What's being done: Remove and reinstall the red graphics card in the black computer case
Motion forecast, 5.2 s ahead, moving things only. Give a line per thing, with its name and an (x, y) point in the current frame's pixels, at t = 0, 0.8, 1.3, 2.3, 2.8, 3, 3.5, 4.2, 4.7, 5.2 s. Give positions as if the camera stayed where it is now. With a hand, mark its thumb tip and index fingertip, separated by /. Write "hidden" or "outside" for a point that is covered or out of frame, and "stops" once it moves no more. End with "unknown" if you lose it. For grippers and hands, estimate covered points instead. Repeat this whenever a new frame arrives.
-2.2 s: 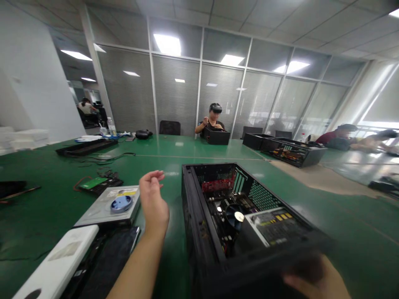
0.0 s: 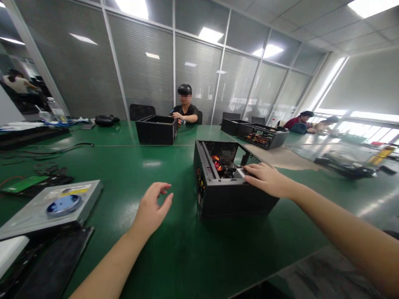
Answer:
black computer case: (157, 130) (157, 130) (157, 130) (157, 130) (157, 130) (157, 130) (157, 130) (157, 130) (243, 158) (245, 194)
black computer case: hidden (253, 232) (253, 232) (253, 232) (240, 211) (200, 169) (198, 124) stops
red graphics card with fan: (217, 163) (207, 189) (215, 163) (218, 173) (218, 173) (218, 173) hidden hidden hidden hidden

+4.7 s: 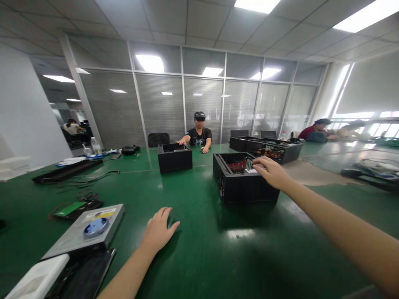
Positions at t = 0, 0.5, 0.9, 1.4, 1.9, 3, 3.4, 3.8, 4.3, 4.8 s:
black computer case: (245, 179) (250, 214) (256, 258) (263, 267) (263, 267) (256, 256) (194, 176) (204, 146) stops
black computer case: (175, 158) (175, 158) (175, 158) (175, 158) (175, 158) (175, 158) (175, 158) (175, 158) (175, 158) (234, 174)
slim red graphics card: (236, 166) (236, 166) (236, 166) (228, 201) (228, 200) (233, 202) (233, 202) hidden hidden hidden
left hand: (176, 221)/(172, 210) (174, 215)/(169, 206) (170, 214)/(164, 206) (171, 214)/(166, 207) (173, 216)/(168, 207) outside/(297, 274) (213, 192)/(218, 178) (193, 194)/(184, 183) (185, 226)/(176, 212) (185, 233)/(178, 212)

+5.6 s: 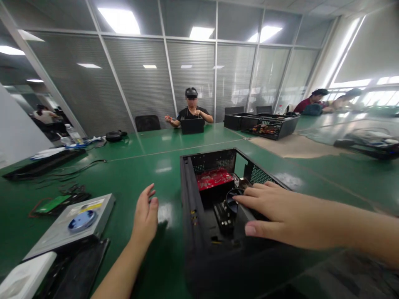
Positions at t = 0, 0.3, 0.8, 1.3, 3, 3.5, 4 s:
black computer case: (193, 126) (193, 126) (193, 126) (193, 126) (193, 126) (193, 126) (252, 153)
black computer case: (240, 216) (248, 241) (248, 241) (248, 241) (175, 147) (163, 131) (163, 131)
red graphics card with fan: (214, 179) (208, 199) (198, 193) (205, 177) hidden hidden hidden
left hand: (155, 198)/(154, 186) (145, 199)/(146, 187) (156, 199)/(156, 188) (155, 200)/(154, 189) (202, 164)/(203, 155) (169, 181)/(158, 173) (171, 207)/(164, 199)
right hand: (241, 216)/(234, 198) (221, 213)/(216, 195) (217, 201)/(205, 189) (216, 176)/(209, 168) unknown

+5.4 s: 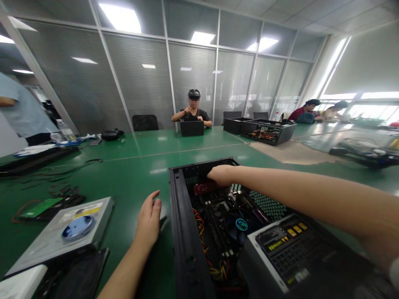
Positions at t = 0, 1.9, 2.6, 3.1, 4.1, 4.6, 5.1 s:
black computer case: (249, 237) (236, 214) (162, 136) stops
black computer case: (192, 128) (192, 128) (192, 128) (192, 128) (223, 155) (233, 181) (262, 242)
red graphics card with fan: hidden hidden hidden hidden hidden (218, 166) (216, 206)
slim red graphics card: (209, 187) (211, 173) stops
left hand: (158, 199)/(159, 192) (274, 246)/(300, 229) (197, 180)/(193, 173) (179, 208)/(176, 196) (163, 201)/(163, 194) (158, 197)/(156, 192) (163, 198)/(160, 192)

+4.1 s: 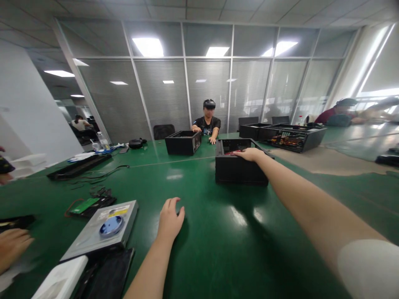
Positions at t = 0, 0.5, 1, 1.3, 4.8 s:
black computer case: (242, 163) (253, 189) (291, 262) stops
red graphics card with fan: hidden (237, 174) (237, 216) (230, 210) hidden
right hand: (235, 152)/(237, 149) (252, 187)/(252, 180) (254, 233)/(245, 213) (252, 228)/(236, 208) (305, 252)/(301, 239)

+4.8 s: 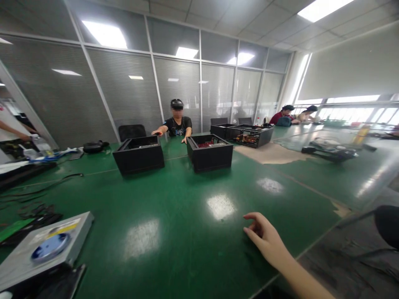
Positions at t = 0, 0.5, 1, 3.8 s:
black computer case: (209, 152) (222, 161) hidden (227, 243)
right hand: (247, 229)/(246, 220) (231, 153)/(232, 152) unknown

